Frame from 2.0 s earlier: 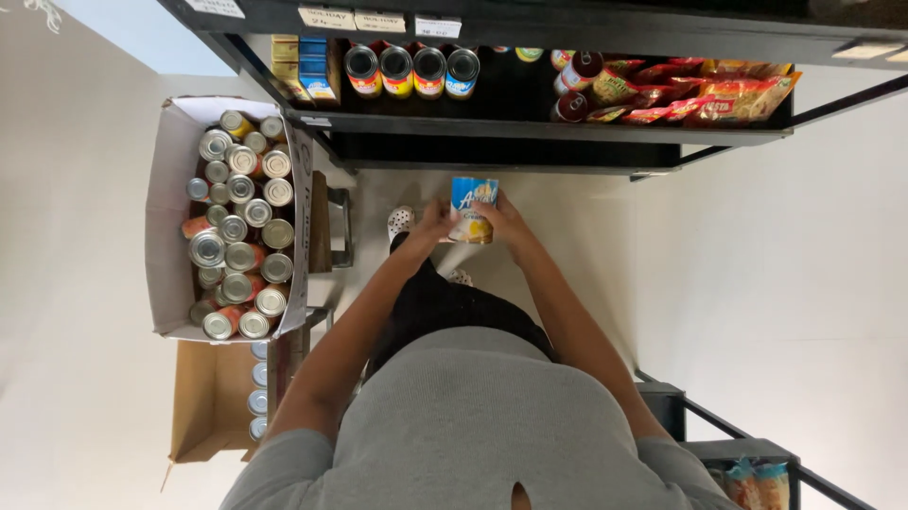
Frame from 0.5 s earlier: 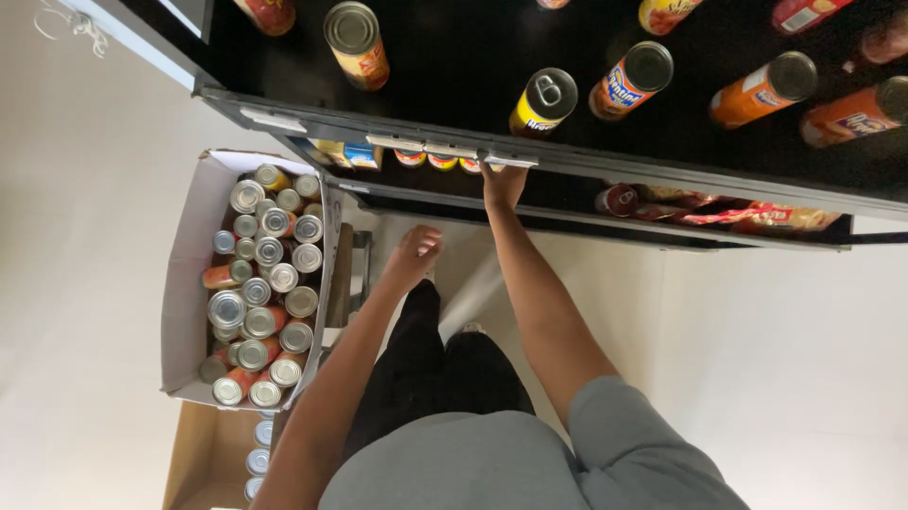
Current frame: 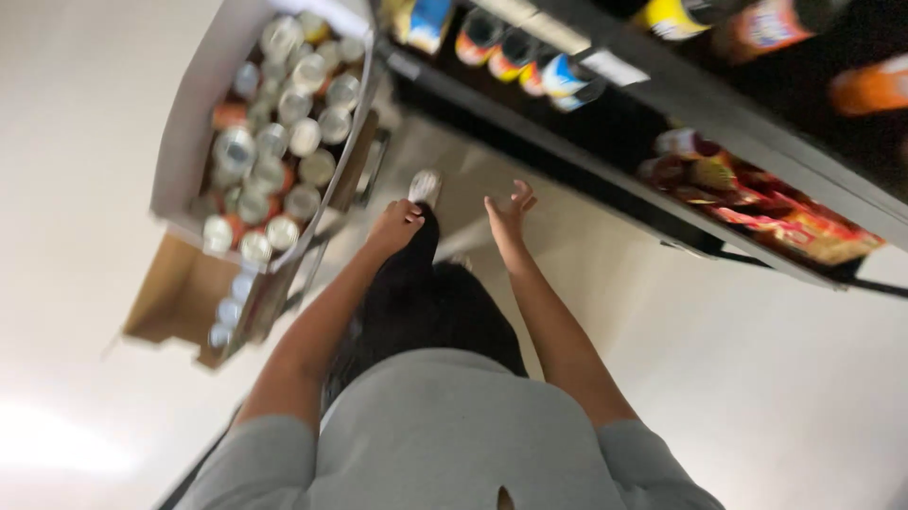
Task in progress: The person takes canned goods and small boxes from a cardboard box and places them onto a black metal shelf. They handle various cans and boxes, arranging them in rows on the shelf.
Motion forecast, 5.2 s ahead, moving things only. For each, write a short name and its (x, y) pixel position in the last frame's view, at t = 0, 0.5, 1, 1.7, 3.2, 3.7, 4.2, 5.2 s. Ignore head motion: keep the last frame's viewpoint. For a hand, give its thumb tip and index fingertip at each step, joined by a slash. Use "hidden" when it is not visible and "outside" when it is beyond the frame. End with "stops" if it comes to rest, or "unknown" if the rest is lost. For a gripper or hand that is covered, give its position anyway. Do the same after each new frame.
green-labelled can: (261, 299) (261, 299) (261, 299) (261, 299) (253, 282) (242, 273) stops
yellow and blue can: (243, 288) (243, 288) (243, 288) (243, 288) (243, 288) (243, 288) (217, 301) (188, 305)
left hand: (422, 219)/(415, 211) (362, 330)/(354, 325) (282, 366)/(265, 365) (304, 306)/(287, 290) (292, 295)/(282, 274) (288, 294)/(270, 291) (295, 307)/(280, 310) (299, 313)/(275, 303)
right hand: (485, 196)/(521, 179) (434, 295)/(441, 266) (308, 328)/(293, 311) (258, 313)/(249, 305) (268, 305)/(261, 296) (270, 307)/(262, 299) (271, 310)/(265, 298) (253, 309)/(260, 279)

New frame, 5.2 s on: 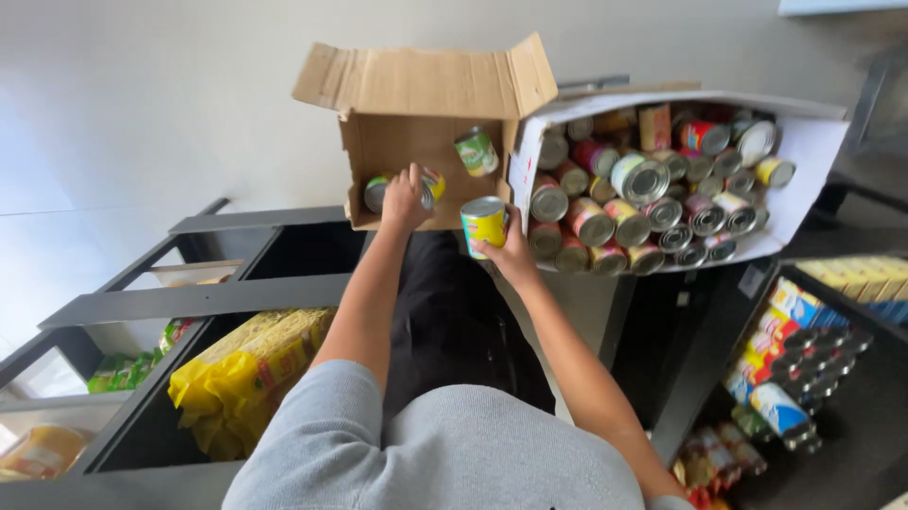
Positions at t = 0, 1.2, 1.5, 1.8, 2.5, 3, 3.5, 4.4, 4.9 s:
yellow and blue can: (484, 227) outside outside outside outside (712, 483) (743, 433) hidden hidden
yellow and blue can: (427, 187) (574, 415) outside outside (722, 500) (730, 467) (741, 402) (734, 373) (753, 375)
left hand: (432, 214)/(417, 170) (543, 389)/(596, 346) (707, 493)/(718, 452) (766, 488)/(735, 488) (759, 483)/(725, 476) (760, 447)/(727, 451) (767, 385)/(740, 388) (757, 359)/(729, 355) (751, 351)/(749, 338)
right hand: (472, 241)/(497, 204) outside/(715, 454) outside outside outside/(714, 489) (705, 455)/(697, 441) (721, 402)/(730, 406) (742, 336)/(748, 342) (745, 364)/(751, 369)

